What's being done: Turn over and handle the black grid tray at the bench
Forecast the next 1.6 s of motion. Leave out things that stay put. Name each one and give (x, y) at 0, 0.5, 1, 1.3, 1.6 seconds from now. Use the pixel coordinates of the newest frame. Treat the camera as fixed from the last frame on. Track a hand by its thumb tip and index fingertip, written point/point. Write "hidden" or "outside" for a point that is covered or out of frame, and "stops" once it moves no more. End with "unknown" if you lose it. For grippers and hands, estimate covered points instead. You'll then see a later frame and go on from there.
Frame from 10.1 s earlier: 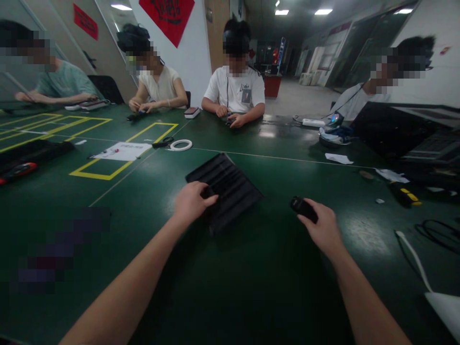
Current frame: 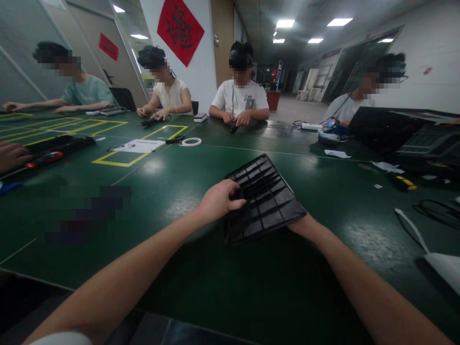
black grid tray: (262, 197) (189, 179) (257, 195) (263, 197) (265, 199)
left hand: (243, 202)/(238, 193) (190, 181)/(180, 185) (244, 198)/(238, 190) (249, 200)/(246, 191) (250, 202)/(247, 193)

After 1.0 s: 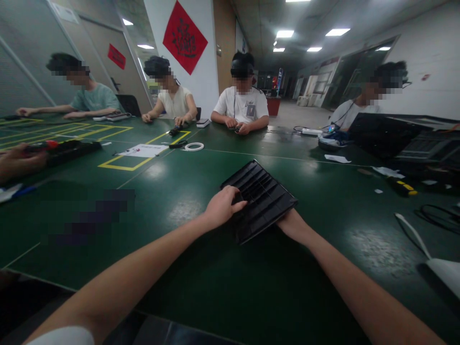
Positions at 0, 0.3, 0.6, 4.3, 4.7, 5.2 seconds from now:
black grid tray: (258, 199) (264, 201) (266, 203) (272, 214) stops
left hand: (245, 202)/(239, 194) (250, 204)/(247, 195) (251, 206)/(248, 197) (247, 210)/(248, 215) (245, 211)/(250, 211) (247, 206)/(248, 203)

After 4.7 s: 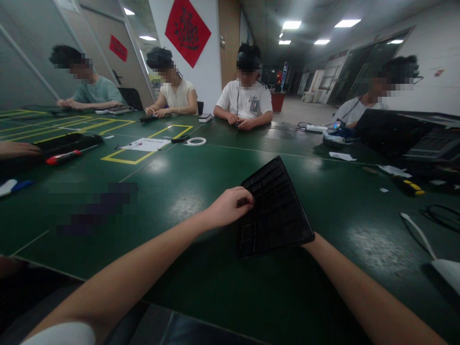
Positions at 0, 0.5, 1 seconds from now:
black grid tray: (274, 210) (274, 210) (257, 190)
left hand: (247, 207)/(252, 207) (249, 201)/(250, 199) (242, 192)/(235, 188)

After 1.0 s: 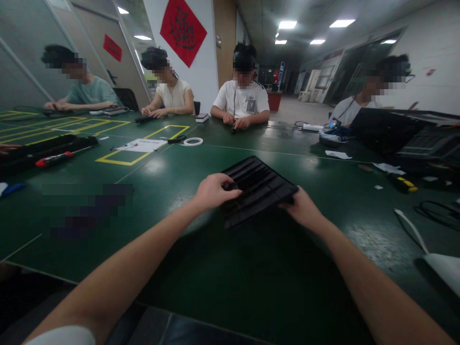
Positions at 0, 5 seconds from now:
black grid tray: (254, 190) (233, 178)
left hand: (240, 192)/(232, 188) (223, 183)/(217, 183)
right hand: (282, 201)/(279, 189) (300, 193)/(303, 182)

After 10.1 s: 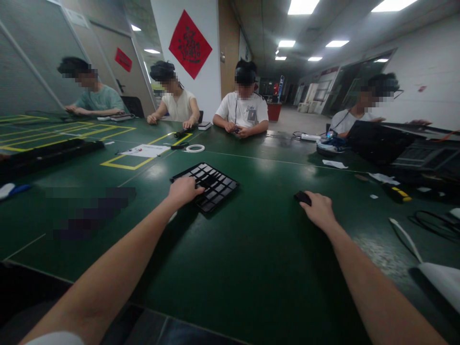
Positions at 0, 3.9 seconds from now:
black grid tray: (206, 186) (255, 197)
left hand: (205, 189)/(195, 190) (237, 201)/(231, 197)
right hand: (301, 201)/(304, 193) (282, 207)/(281, 190)

